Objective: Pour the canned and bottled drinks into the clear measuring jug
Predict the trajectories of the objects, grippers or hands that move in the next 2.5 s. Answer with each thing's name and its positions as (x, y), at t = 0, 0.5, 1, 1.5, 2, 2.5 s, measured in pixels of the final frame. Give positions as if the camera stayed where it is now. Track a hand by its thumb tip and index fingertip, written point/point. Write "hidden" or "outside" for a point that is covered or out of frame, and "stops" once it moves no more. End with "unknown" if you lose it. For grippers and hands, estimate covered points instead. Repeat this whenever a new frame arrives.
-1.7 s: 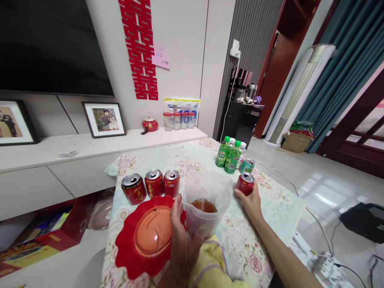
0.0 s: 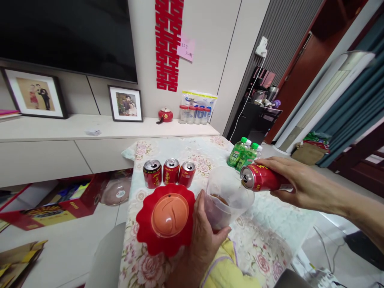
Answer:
red drink can: (263, 178) (260, 177) (257, 176) (254, 175) (248, 174) (249, 173)

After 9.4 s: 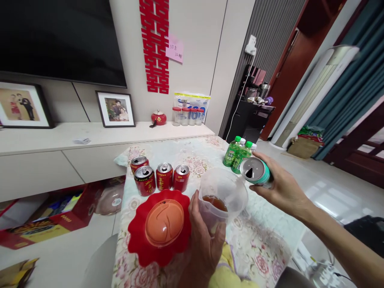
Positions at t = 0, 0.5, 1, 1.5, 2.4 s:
teal drink can: (256, 171) (243, 171) (241, 172) (239, 172) (233, 173)
right hand: (251, 181)/(251, 153) (249, 174)/(236, 154) (254, 171)/(234, 158) (252, 169)/(230, 161) (235, 173)/(220, 171)

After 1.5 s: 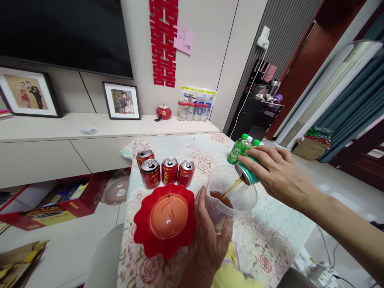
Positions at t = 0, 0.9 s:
right hand: (263, 168)/(240, 159) (246, 171)/(230, 169)

